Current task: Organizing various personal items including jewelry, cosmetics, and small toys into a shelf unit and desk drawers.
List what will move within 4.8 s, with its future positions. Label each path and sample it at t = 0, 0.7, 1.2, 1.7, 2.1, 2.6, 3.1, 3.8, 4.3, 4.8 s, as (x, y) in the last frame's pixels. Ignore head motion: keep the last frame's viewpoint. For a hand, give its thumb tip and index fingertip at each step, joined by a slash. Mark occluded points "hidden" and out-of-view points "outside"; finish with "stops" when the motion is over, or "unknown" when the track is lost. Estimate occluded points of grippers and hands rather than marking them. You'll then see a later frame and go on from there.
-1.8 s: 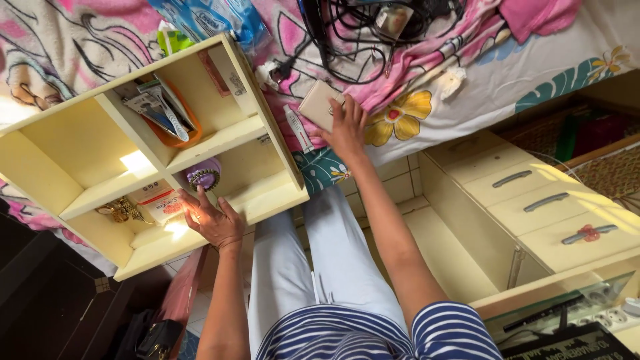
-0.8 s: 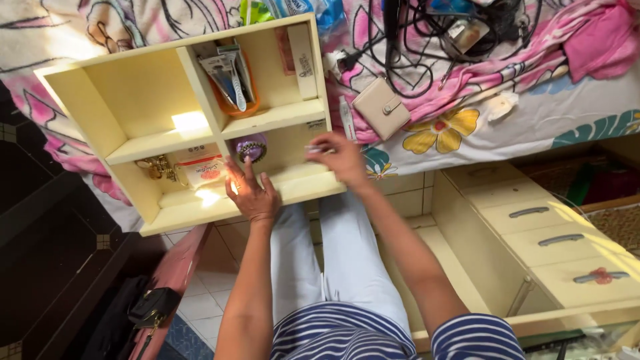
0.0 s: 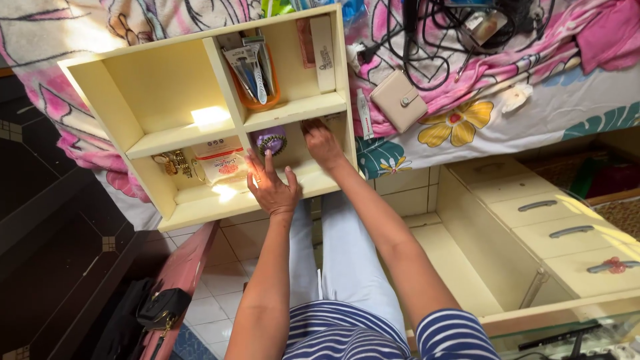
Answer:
long thin metal tool: (463, 68) (463, 68) (463, 68) (470, 56) (450, 90) (253, 66) (290, 104) (281, 106) (279, 108) (308, 88)
left hand: (287, 167)/(266, 150) (291, 168)/(268, 150) (292, 168)/(269, 149) (293, 169)/(271, 145) (293, 167)/(275, 143) (299, 171)/(278, 148) (297, 168)/(277, 145) (300, 169)/(281, 145) (298, 168)/(278, 146) (297, 167)/(276, 144)
right hand: (309, 139)/(306, 135) (317, 140)/(317, 142) (323, 139)/(323, 140) (457, 59)/(482, 48) (434, 116)/(430, 117) (267, 104)/(269, 101) (329, 90)/(327, 89) (282, 117)/(280, 113) (276, 133)/(289, 111) (393, 61)/(411, 44)

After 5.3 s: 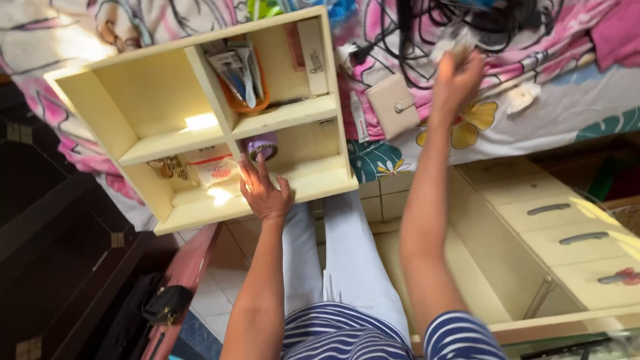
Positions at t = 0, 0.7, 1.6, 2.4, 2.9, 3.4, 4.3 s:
small glass perfume bottle: (455, 48) (287, 53) (293, 46) stops
round body scrub jar: hidden hidden outside (315, 67) (212, 58) (203, 66) (203, 66)
left hand: (279, 176)/(257, 154) (279, 179)/(259, 157) (285, 177)/(268, 152) (296, 171)/(275, 146) (299, 170)/(271, 148) (300, 166)/(267, 148) (298, 171)/(271, 148)
right hand: (449, 51)/(457, 56) (282, 63)/(304, 51) outside (313, 105)/(343, 44) (209, 76)/(191, 58) (252, 106)/(229, 79) (507, 10)/(511, 4)

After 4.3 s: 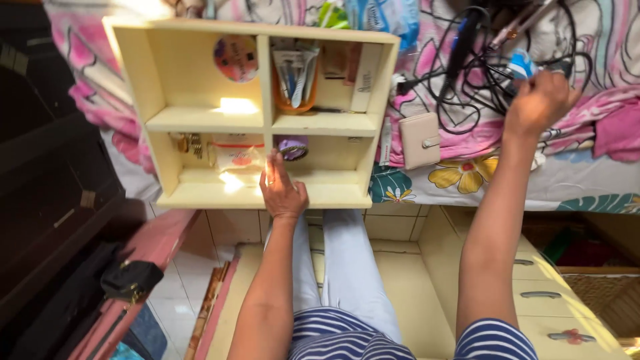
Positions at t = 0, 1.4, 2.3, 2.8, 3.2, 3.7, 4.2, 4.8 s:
round body scrub jar: (237, 58) (237, 58) (238, 88) (233, 89) (229, 92) (243, 124) stops
small flat blue packet: (523, 66) (228, 102) (235, 115) (229, 115) (227, 134) stops
small white tube: (386, 142) (386, 142) (386, 142) (386, 142) (386, 142) (386, 142) (386, 142) (361, 163)
purple container with beaded bracelet: (293, 148) (293, 148) (293, 148) (293, 148) (293, 148) (293, 148) (330, 182) (273, 175)
left hand: (295, 182)/(276, 154) (234, 103)/(232, 93) (234, 110)/(237, 107) (220, 85)/(224, 85) (217, 94)/(215, 81) (282, 142)/(272, 116) (328, 192)/(335, 171) (301, 177)/(296, 157)
right hand: (522, 91)/(527, 86) (258, 99)/(253, 95) (254, 89)/(237, 67) (257, 79)/(234, 53) (245, 82)/(234, 56) (291, 138)/(305, 113) (360, 171)/(366, 154) (363, 179)/(370, 167)

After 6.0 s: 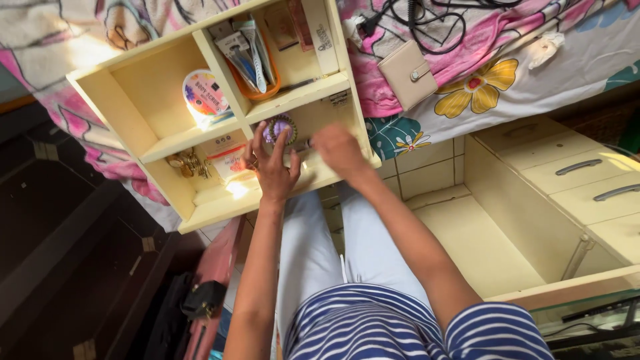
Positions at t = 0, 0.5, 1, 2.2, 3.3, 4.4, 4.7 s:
cream four-compartment drawer: (243, 122) (243, 122) (243, 122) (242, 121) (218, 103) outside outside
beige snap wallet: (408, 75) (418, 54) (327, 140) (327, 133) (306, 124) (368, 90) (390, 64)
small metal nail clipper: (339, 98) (339, 98) (339, 98) (337, 101) (307, 96) (404, 79) (431, 57)
small glass perfume bottle: (283, 29) (283, 29) (283, 29) (286, 34) (258, 28) outside outside
round body scrub jar: (206, 93) (206, 93) (206, 93) (206, 90) (186, 75) outside outside
small flat blue packet: (217, 120) (217, 120) (217, 120) (217, 117) (192, 102) outside outside
small white tube: (308, 144) (314, 136) hidden (291, 155) (271, 142) (330, 66) (355, 33)
purple container with beaded bracelet: (279, 132) (279, 132) (279, 132) (278, 133) (251, 118) (374, 39) (414, 2)
left hand: (292, 151)/(287, 130) (324, 155)/(318, 138) (329, 159)/(311, 147) (187, 162)/(144, 167) (149, 147)/(150, 132) outside outside
right hand: (321, 141)/(321, 140) (392, 78)/(435, 40) (340, 159)/(324, 116) (353, 116)/(374, 94) (330, 111)/(329, 101) (384, 104)/(388, 98) (398, 86)/(402, 81)

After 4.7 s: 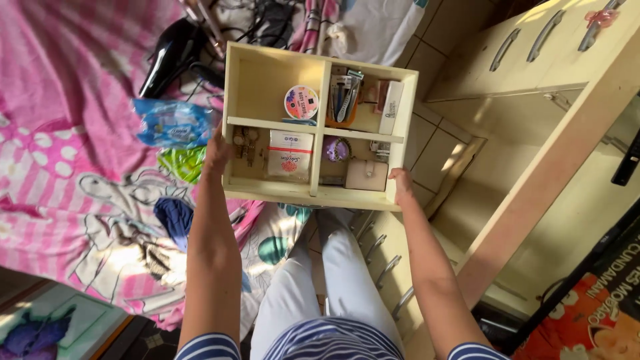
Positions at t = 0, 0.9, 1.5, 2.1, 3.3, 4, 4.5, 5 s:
cream four-compartment drawer: (320, 130) (279, 89) (291, 104) (316, 92) (339, 91) (344, 102) (338, 94) (343, 101)
beige snap wallet: (366, 175) (330, 116) (335, 135) (334, 152) (312, 148) (311, 155) (310, 150) (318, 155)
small metal nail clipper: (381, 151) (340, 92) hidden hidden (339, 159) (339, 166) (338, 161) (343, 164)
small glass perfume bottle: (369, 92) (318, 39) (333, 57) (382, 94) (385, 137) (386, 149) hidden hidden
round body scrub jar: (301, 102) (254, 62) (268, 78) (320, 57) (358, 70) (367, 81) (358, 73) (361, 79)
small flat blue packet: (299, 121) (257, 83) (270, 97) (306, 71) (341, 71) (350, 79) (341, 71) (344, 78)
small white tube: (332, 181) (301, 128) (310, 143) hidden hidden hidden hidden hidden
purple container with beaded bracelet: (337, 149) (298, 102) (310, 118) (319, 118) (326, 112) (330, 119) (324, 113) (329, 120)
left hand: (230, 143)/(227, 115) (279, 147)/(265, 137) (272, 164)/(264, 160) (250, 116)/(248, 116) (269, 64)/(261, 54) (277, 62)/(271, 54) (267, 64)/(260, 57) (272, 73)/(265, 64)
right hand: (391, 173)/(391, 168) (341, 122)/(361, 99) (327, 99)/(321, 99) (340, 119)/(346, 111) (338, 124)/(347, 122) (341, 135)/(350, 134) (338, 129)/(347, 126) (342, 134)/(352, 131)

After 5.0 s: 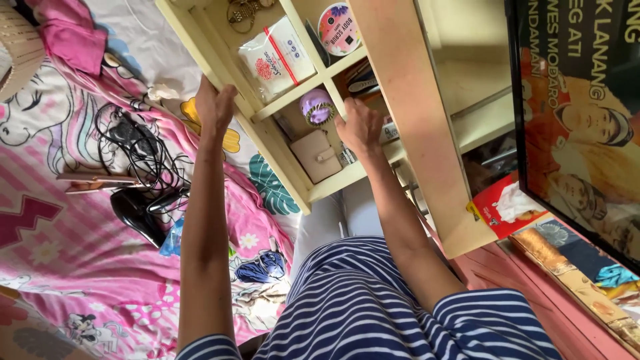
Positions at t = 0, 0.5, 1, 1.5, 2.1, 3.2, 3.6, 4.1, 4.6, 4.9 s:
cream four-compartment drawer: (325, 76) (328, 76) (329, 76) (328, 77) (325, 58) (316, 30) (324, 27) outside outside outside
beige snap wallet: (317, 156) (321, 157) (322, 157) (318, 160) (308, 142) (295, 121) hidden hidden hidden hidden
small metal nail clipper: (348, 155) (350, 155) (353, 155) (349, 155) (338, 142) (327, 131) hidden hidden hidden hidden
round body scrub jar: (340, 29) (340, 24) (342, 25) (341, 27) (334, 12) outside outside outside outside outside
small flat blue packet: (317, 43) (312, 46) (314, 45) (314, 45) (318, 23) hidden hidden hidden hidden hidden
purple container with beaded bracelet: (317, 107) (321, 109) (323, 108) (322, 113) (313, 91) (296, 74) (330, 63) (367, 50) (404, 38) (407, 34)
left hand: (231, 87)/(220, 75) (228, 102)/(215, 93) (230, 100)/(217, 92) (225, 100)/(211, 89) (222, 63)/(210, 49) (206, 117)/(226, 99) (248, 86)/(263, 83) (276, 76)/(284, 54) (268, 94)/(257, 67) (246, 117)/(230, 90)
right hand: (337, 117)/(347, 110) (340, 118)/(348, 111) (340, 118)/(350, 112) (339, 121)/(349, 117) (333, 104)/(345, 100) (242, 161)/(246, 114) (270, 130)/(286, 80) (306, 100)/(335, 44) (317, 78)/(307, 51) (295, 112)/(296, 69)

